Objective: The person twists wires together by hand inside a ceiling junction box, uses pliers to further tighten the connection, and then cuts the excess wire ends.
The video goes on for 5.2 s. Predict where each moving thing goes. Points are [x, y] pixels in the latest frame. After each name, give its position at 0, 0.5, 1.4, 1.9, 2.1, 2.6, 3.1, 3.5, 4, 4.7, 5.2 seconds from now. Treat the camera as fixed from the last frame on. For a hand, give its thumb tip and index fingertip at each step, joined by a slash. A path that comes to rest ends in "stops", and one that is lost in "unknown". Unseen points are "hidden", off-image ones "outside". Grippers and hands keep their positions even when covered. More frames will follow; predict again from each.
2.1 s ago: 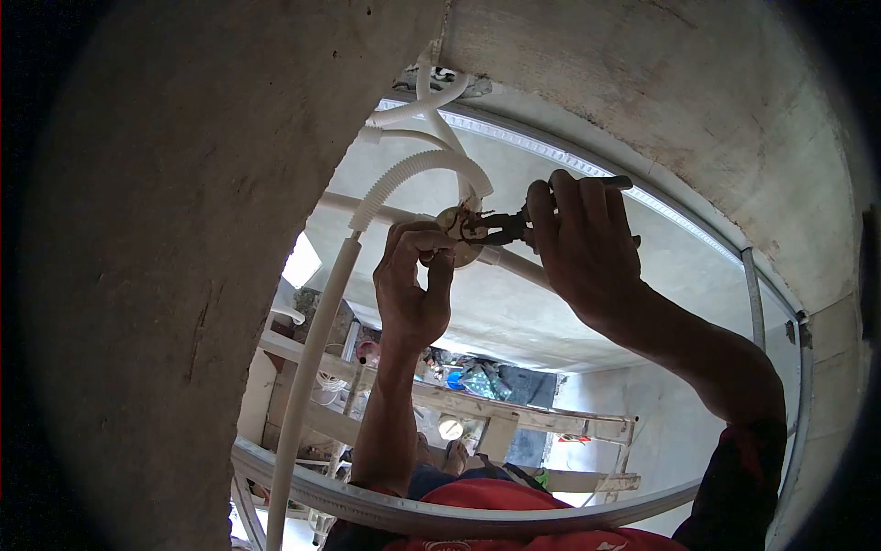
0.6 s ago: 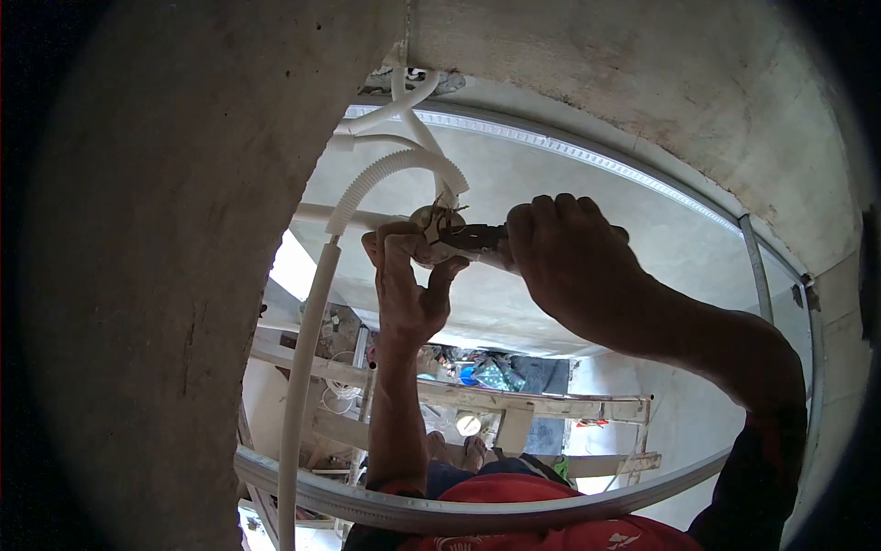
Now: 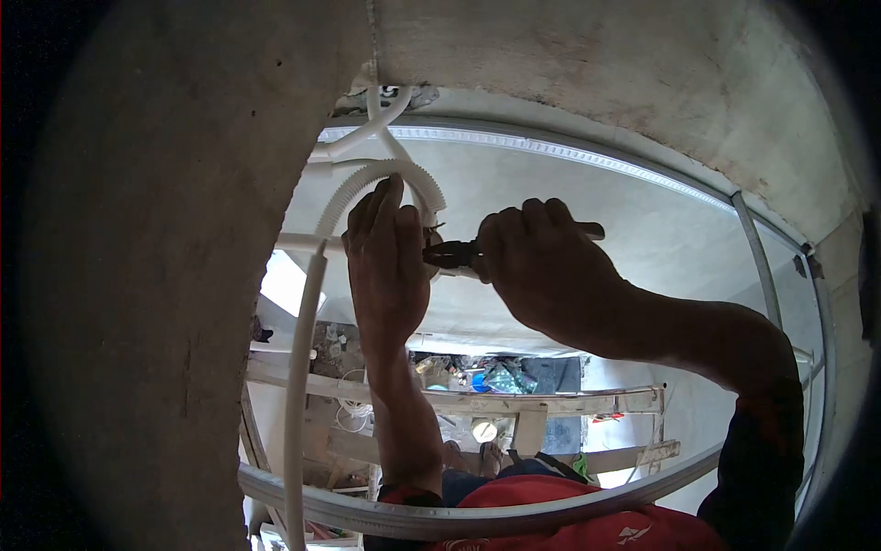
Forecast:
combination pliers: [472, 255] [474, 255] [468, 257] [471, 256] [470, 258] [463, 265] [464, 269] [462, 265] [460, 266] [477, 256] [490, 238]
bundle of electrical wires: [432, 233] [423, 243] [423, 245] [421, 243] [421, 244] [422, 249] [421, 257] [411, 249] [412, 251] [414, 243] [428, 231]
left hand: [408, 209]/[399, 182] [363, 197]/[389, 169] [436, 183]/[431, 156] [430, 189]/[422, 155] [439, 188]/[426, 152] [440, 201]/[434, 152] [437, 197]/[431, 155] [413, 198]/[429, 140] [409, 186]/[427, 148] [390, 260]/[408, 202] [417, 207]/[411, 184]
right hand: [496, 261]/[513, 234] [496, 261]/[515, 236] [499, 262]/[511, 232] [495, 263]/[512, 238] [495, 267]/[510, 244] [487, 276]/[500, 259] [494, 279]/[505, 259] [476, 270]/[497, 253] [485, 275]/[499, 261] [516, 274]/[504, 244] [527, 259]/[500, 243]

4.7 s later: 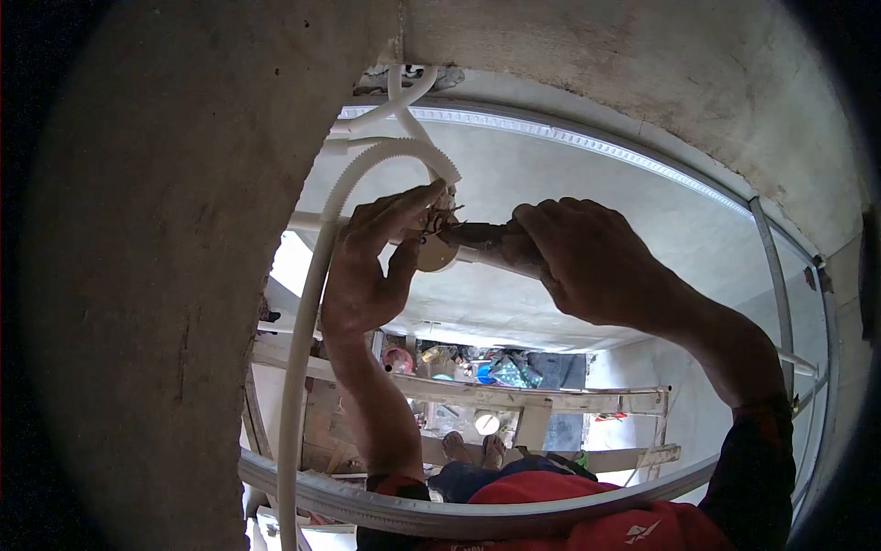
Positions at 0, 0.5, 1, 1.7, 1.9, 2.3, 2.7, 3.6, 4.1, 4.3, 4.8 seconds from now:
combination pliers: [504, 241] [517, 223] [518, 211] [511, 218] [508, 219] [508, 216] [510, 211] [539, 183] [479, 173] stops
bundle of electrical wires: [439, 223] [453, 212] [450, 203] [447, 209] [450, 208] [452, 209] [451, 207] [440, 212] [452, 203] stops
left hand: [411, 240]/[435, 179] [444, 186]/[438, 161] [429, 183]/[429, 179] [414, 229]/[412, 215] [426, 225]/[427, 213] [430, 212]/[429, 209] [444, 221]/[435, 203] [441, 221]/[430, 212] [446, 221]/[446, 215] [449, 223]/[447, 213] [430, 226]/[440, 215]
right hand: [543, 261]/[532, 229] [555, 247]/[527, 229] [553, 254]/[526, 236] [535, 230]/[526, 216] [521, 226]/[530, 203] [538, 211]/[521, 189] [547, 220]/[523, 191] [554, 197]/[550, 184] [475, 211]/[490, 209] [463, 216]/[474, 208] [473, 211]/[483, 212]

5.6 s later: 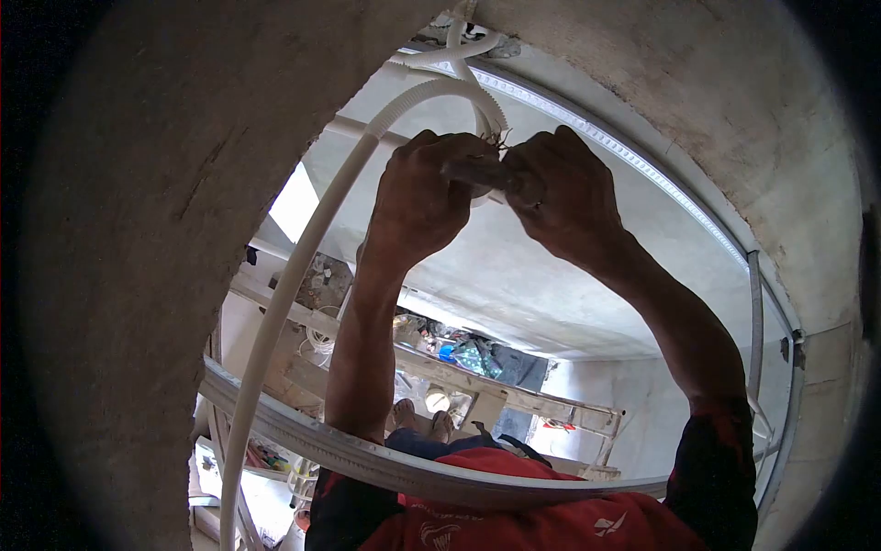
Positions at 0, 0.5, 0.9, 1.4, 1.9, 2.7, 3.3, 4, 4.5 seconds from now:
combination pliers: [501, 176] [495, 186] [505, 179] [497, 186] [516, 174] [519, 183] [527, 181] [524, 166] [519, 146]
bundle of electrical wires: [496, 145] [491, 150] [490, 149] [490, 147] [489, 150] [488, 152] [487, 153] [482, 161] [489, 154]
left hand: [474, 163]/[487, 149] [481, 172]/[488, 160] [476, 170]/[477, 157] [482, 182]/[482, 167] [461, 169]/[476, 160] [465, 172]/[478, 152] [473, 167]/[467, 170] [480, 174]/[488, 161] [484, 172]/[478, 161]

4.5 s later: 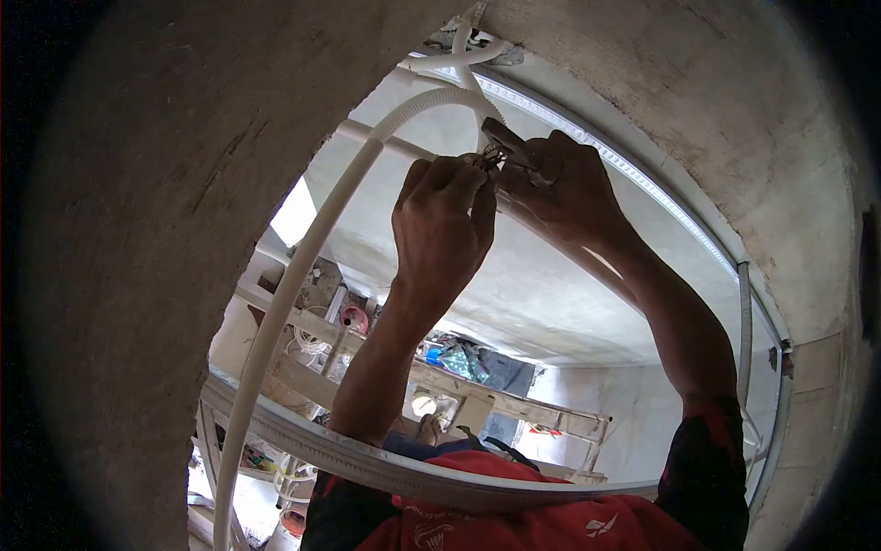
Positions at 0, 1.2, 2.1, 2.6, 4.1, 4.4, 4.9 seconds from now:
combination pliers: [523, 154] [526, 165] [518, 171] [516, 172] [519, 161] [518, 153] [527, 145]
right hand: [498, 180]/[513, 165] [511, 177]/[514, 154] [495, 191]/[503, 165] [494, 198]/[505, 170] [496, 188]/[497, 182] [492, 185]/[495, 179] [496, 183]/[505, 191]

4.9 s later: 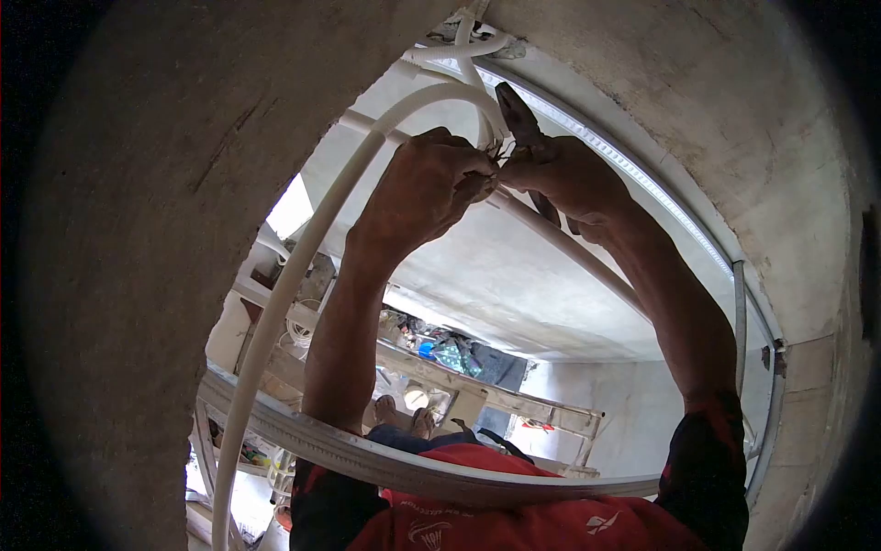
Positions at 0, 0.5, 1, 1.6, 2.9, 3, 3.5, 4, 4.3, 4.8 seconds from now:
combination pliers: [531, 138] [576, 165] [556, 185] [553, 182] [562, 170] [561, 169] [551, 171] [554, 177] [557, 179] [571, 184]
right hand: [499, 175]/[507, 183] [556, 194]/[587, 185] [575, 191]/[580, 179] [564, 187]/[577, 181] [564, 174]/[581, 133] [562, 171]/[581, 132] [553, 170]/[568, 140] [557, 184]/[581, 162] [564, 183]/[586, 169] [581, 219]/[602, 216]

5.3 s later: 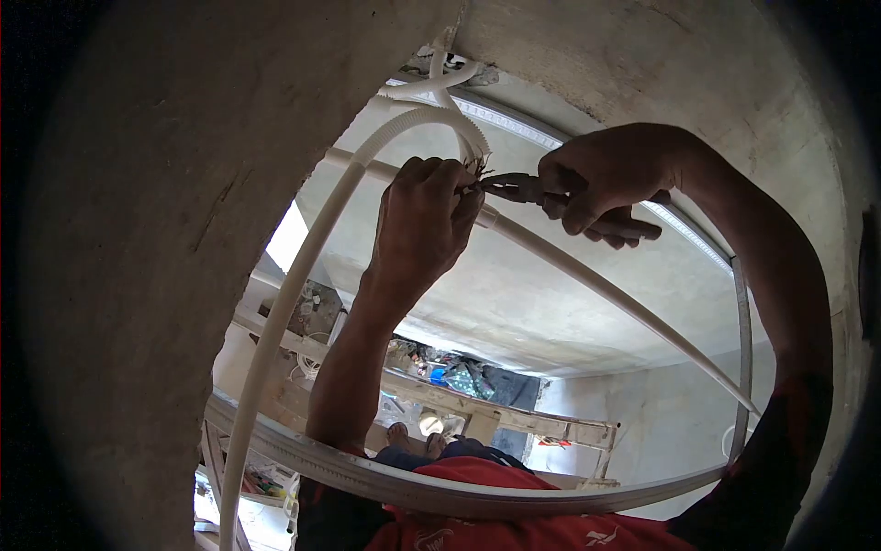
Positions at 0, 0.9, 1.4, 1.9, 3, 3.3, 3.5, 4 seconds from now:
combination pliers: [542, 191] [528, 230] [577, 215] [544, 208] [561, 205] [539, 204] [535, 213] [556, 213]
right hand: [576, 228]/[571, 207] [543, 236]/[531, 252] [594, 258]/[577, 224] [566, 228]/[558, 176] [590, 228]/[589, 194] [564, 216]/[571, 181] [557, 225]/[569, 211] [582, 244]/[577, 221]

